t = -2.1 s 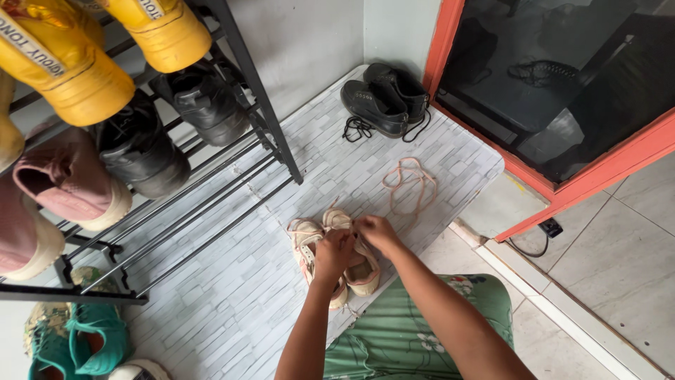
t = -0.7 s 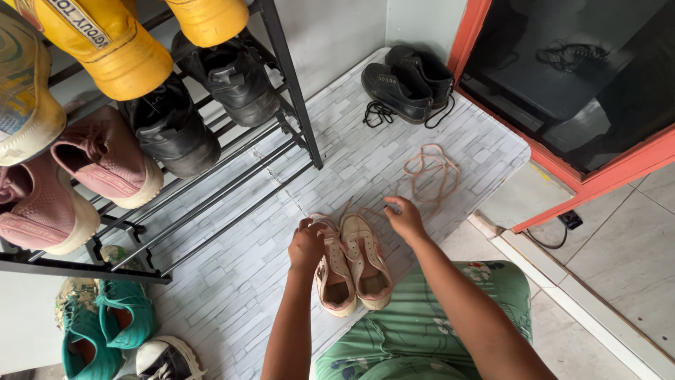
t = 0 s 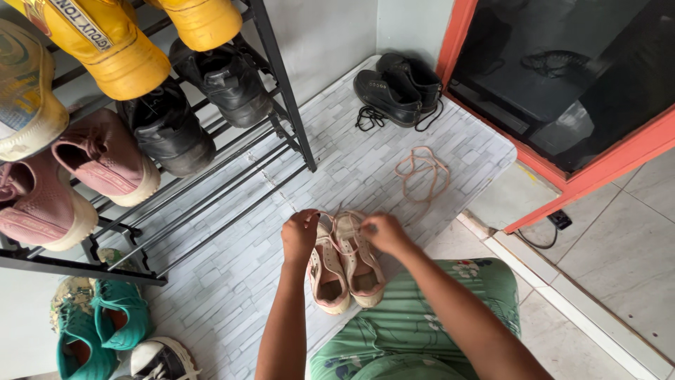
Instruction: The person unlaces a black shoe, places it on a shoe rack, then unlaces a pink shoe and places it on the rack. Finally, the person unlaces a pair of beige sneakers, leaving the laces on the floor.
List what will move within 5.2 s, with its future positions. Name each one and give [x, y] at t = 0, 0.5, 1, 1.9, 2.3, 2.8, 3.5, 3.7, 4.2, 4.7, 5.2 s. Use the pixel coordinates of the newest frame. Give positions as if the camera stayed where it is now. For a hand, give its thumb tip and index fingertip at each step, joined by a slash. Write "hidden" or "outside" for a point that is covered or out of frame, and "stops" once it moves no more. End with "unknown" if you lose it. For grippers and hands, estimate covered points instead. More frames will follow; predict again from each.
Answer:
pale pink shoelace: [340, 227] [350, 225] [370, 205] [392, 206] [389, 205] [391, 202] [394, 201] [393, 200] [393, 200] [391, 203] [391, 205]
left hand: [316, 215]/[316, 210] [330, 211]/[328, 205] [332, 210]/[331, 203] [371, 233]/[371, 213] [359, 222]/[358, 215] [357, 227]/[362, 207] [357, 241]/[354, 238] [358, 242]/[357, 237] [359, 240]/[356, 236] [356, 238]/[354, 236] [345, 233]/[342, 233]
right hand: [363, 231]/[363, 226] [362, 234]/[361, 229] [393, 209]/[394, 202] [404, 191]/[399, 194] [415, 191]/[410, 189] [378, 227]/[370, 215] [371, 228]/[368, 224] [369, 228]/[366, 225] [367, 227]/[363, 227] [369, 233]/[363, 230] [363, 234]/[359, 228]

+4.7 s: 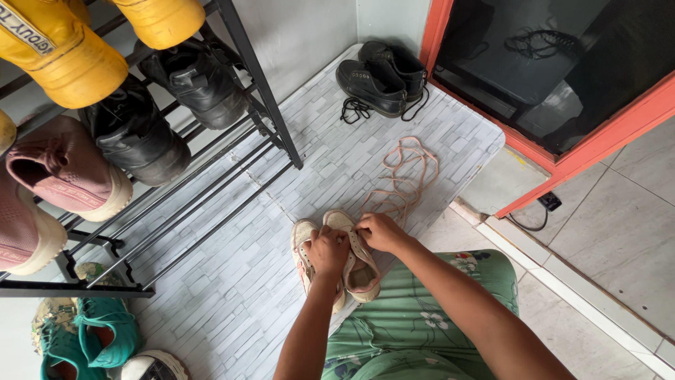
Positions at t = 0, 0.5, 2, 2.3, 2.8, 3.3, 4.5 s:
pale pink shoelace: [382, 201] [382, 202] [381, 199] [370, 213] [383, 205] stops
right hand: [360, 232]/[355, 230] [354, 233]/[350, 227] [356, 223]/[355, 222] [368, 206]/[366, 207] [360, 242]/[358, 236] [357, 240]/[355, 237] [354, 245]/[356, 229]

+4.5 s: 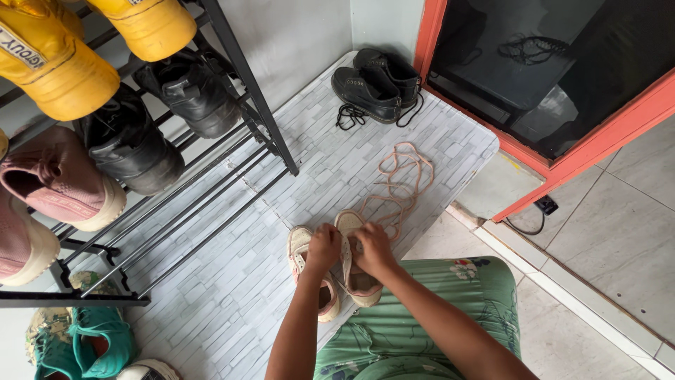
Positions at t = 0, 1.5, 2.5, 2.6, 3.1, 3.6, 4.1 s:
pale pink shoelace: [380, 211] [369, 213] [371, 211] [370, 210] [358, 203] [355, 212] [341, 219]
left hand: [336, 230]/[334, 229] [305, 220]/[305, 215] [335, 225]/[336, 222] [336, 225]/[336, 222] [344, 227]/[345, 224] [349, 238]/[346, 229] [349, 248]/[332, 228]
right hand: [351, 249]/[353, 233] [396, 229]/[395, 226] [383, 184]/[380, 181] [382, 185]/[381, 182] [354, 221]/[351, 217] [355, 230]/[353, 226] [348, 188]/[342, 188]

